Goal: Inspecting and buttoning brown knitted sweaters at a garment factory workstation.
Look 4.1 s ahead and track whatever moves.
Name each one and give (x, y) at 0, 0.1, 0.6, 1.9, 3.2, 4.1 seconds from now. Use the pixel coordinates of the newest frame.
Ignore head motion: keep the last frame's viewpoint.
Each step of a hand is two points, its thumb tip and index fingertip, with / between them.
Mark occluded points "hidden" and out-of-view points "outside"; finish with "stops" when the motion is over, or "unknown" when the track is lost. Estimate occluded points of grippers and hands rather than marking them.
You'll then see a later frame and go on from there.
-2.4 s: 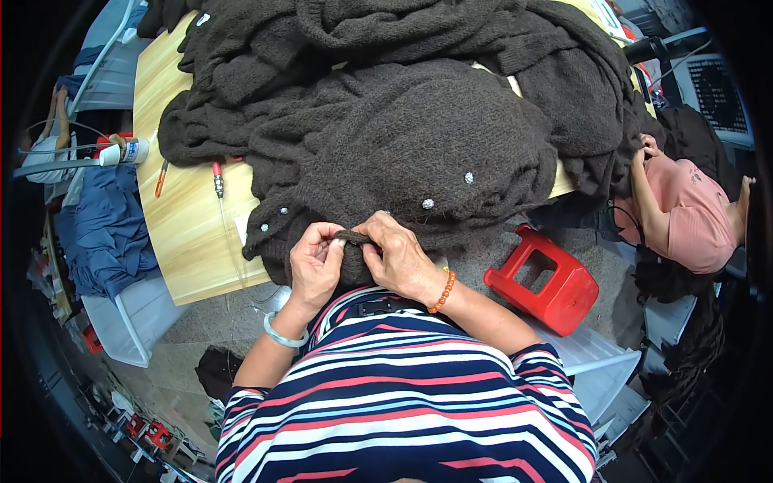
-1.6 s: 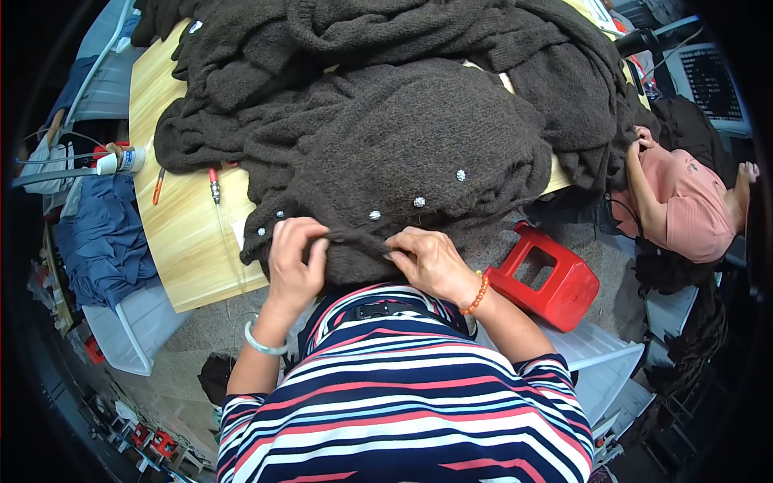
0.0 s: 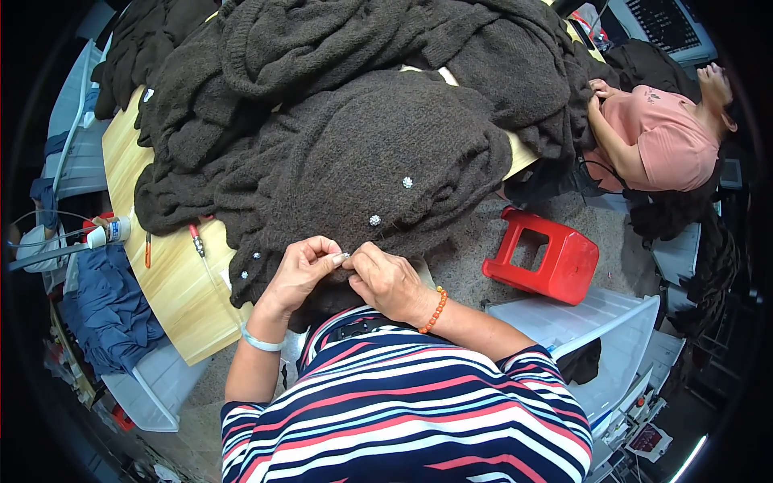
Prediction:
left hand: (341, 256)/(339, 256) (339, 256)/(338, 255) (340, 271)/(343, 255) (336, 261)/(339, 255) (330, 263)/(325, 259) (375, 276)/(377, 269)
right hand: (354, 277)/(352, 266) (352, 273)/(349, 258) (357, 266)/(354, 251) (361, 264)/(355, 256) (362, 262)/(368, 255) (396, 271)/(392, 261)

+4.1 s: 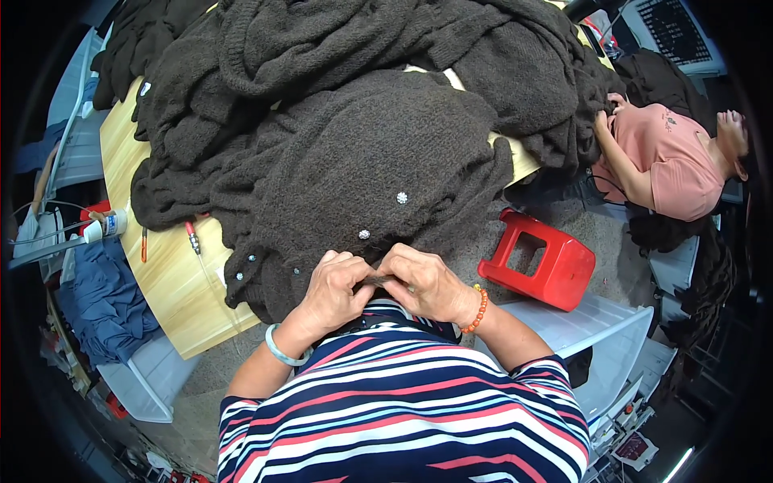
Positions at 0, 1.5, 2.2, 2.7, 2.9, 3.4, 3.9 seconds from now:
brown knitted cardigan with buttons: (368, 175) (366, 175) (370, 170) (373, 169) (374, 170) (379, 170) (382, 166)
left hand: (367, 285)/(369, 279) (367, 249)/(369, 233) (359, 246)/(363, 241) (357, 251)/(361, 244) (359, 254)/(359, 246) (391, 263)/(394, 227) (408, 260)/(409, 248)
right hand: (388, 284)/(385, 274) (382, 249)/(376, 228) (391, 246)/(377, 237) (389, 249)/(378, 242) (381, 255)/(380, 248) (420, 254)/(415, 242) (432, 246)/(427, 240)

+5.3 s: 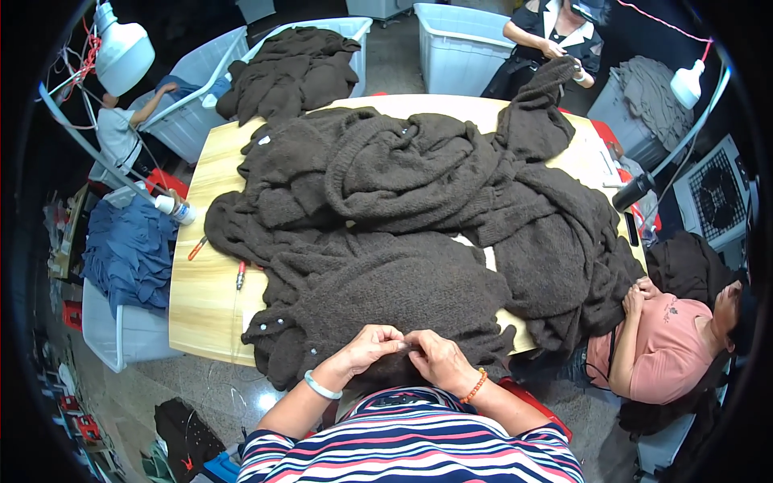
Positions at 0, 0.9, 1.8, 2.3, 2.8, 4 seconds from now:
right hand: (411, 354)/(411, 344) (414, 350)/(406, 343) (415, 352)/(409, 345) (415, 353)/(411, 345) (414, 361)/(415, 355) (420, 359)/(423, 361)

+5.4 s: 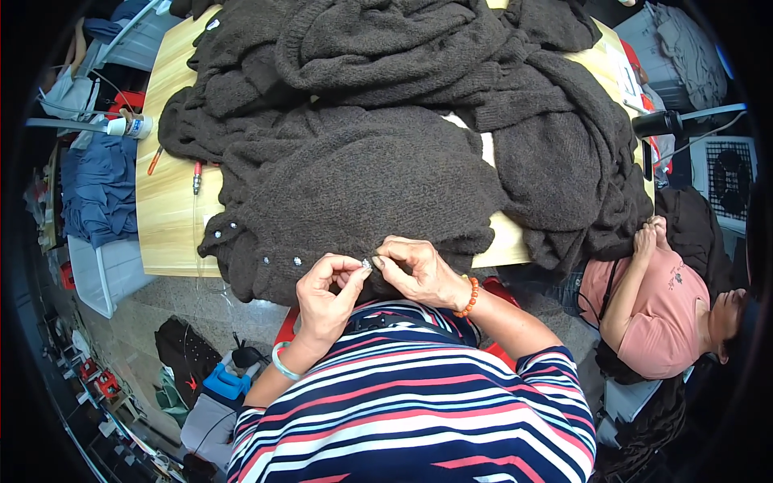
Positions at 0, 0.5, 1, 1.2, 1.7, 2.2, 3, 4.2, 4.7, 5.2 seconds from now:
brown knitted cardigan with buttons: (368, 199) (364, 202) (365, 201) (365, 202) (364, 201) (364, 201) (369, 238) outside (357, 33) (357, 33)
left hand: (364, 273)/(360, 268) (363, 268)/(357, 262) (367, 269)/(360, 267) (366, 270)/(361, 267) (364, 274)/(360, 270) (348, 267)/(352, 261) (427, 328)/(430, 268) (273, 215)/(278, 201) (281, 246)/(274, 229) (281, 254)/(267, 233)
right hand: (377, 264)/(380, 265) (376, 265)/(372, 253) (375, 267)/(374, 259) (375, 266)/(377, 259) (377, 266)/(378, 255) (366, 269)/(369, 267) (429, 255)/(417, 210) unknown

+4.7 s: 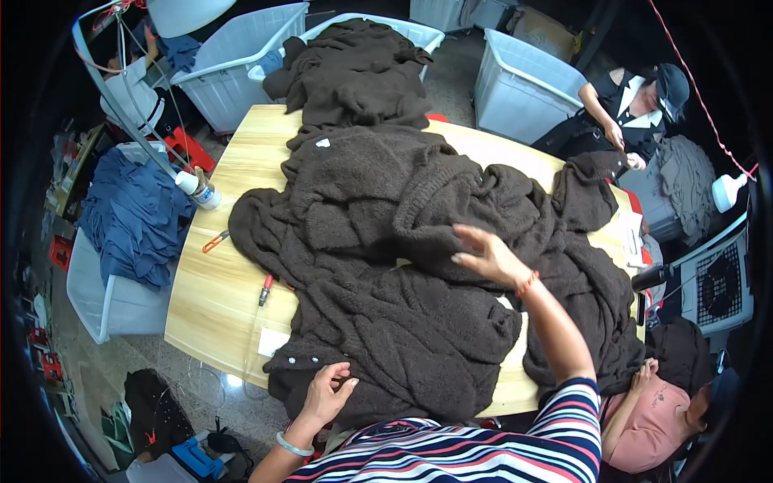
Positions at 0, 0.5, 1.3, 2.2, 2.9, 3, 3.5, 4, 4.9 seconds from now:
brown knitted cardigan with buttons: (405, 338) (405, 338) (415, 343) (431, 335) (505, 348) (495, 365) (419, 311) (432, 317) (420, 301)
left hand: (354, 382)/(347, 365) (346, 387)/(339, 367) (357, 341)/(342, 319) (379, 332)/(379, 303) (494, 445)/(494, 441) (460, 451)/(475, 418) (364, 402)/(351, 376) (370, 409)/(365, 395) (332, 319)/(315, 291)
right hand: (456, 258)/(456, 225) (462, 398)/(464, 367) (525, 339)/(524, 331) (501, 365)/(486, 345) (659, 252)/(649, 221) (628, 220)/(614, 187) (393, 419)/(377, 386) (436, 406)/(425, 390) (492, 302)/(495, 291)

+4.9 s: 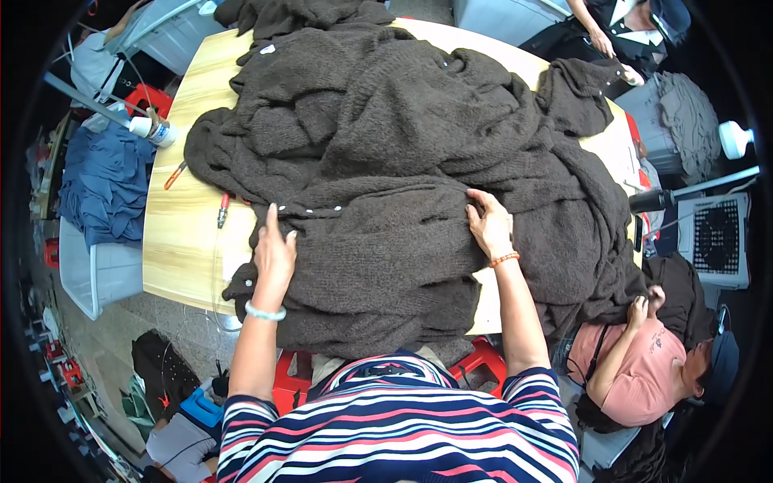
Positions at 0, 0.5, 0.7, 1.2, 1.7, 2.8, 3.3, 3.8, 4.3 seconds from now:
brown knitted cardigan with buttons: (386, 205) (383, 208) (391, 199) (399, 206) (420, 227) (409, 239) (406, 242) (408, 241) (408, 236)
left hand: (291, 234)/(270, 206) (281, 224)/(275, 210) (273, 228)/(270, 209) (260, 240)/(257, 219) (353, 303)/(353, 269) (357, 327)/(358, 319) (351, 330)/(352, 326) (345, 317)/(348, 316) (362, 289)/(356, 290)
right hand: (469, 205)/(471, 192) (465, 222)/(473, 221) (484, 214)/(489, 212) (482, 212)/(484, 208) (541, 264)/(543, 260) (368, 337)/(365, 321) (367, 340)/(365, 333) (365, 336)/(369, 328) (356, 345)/(359, 335)

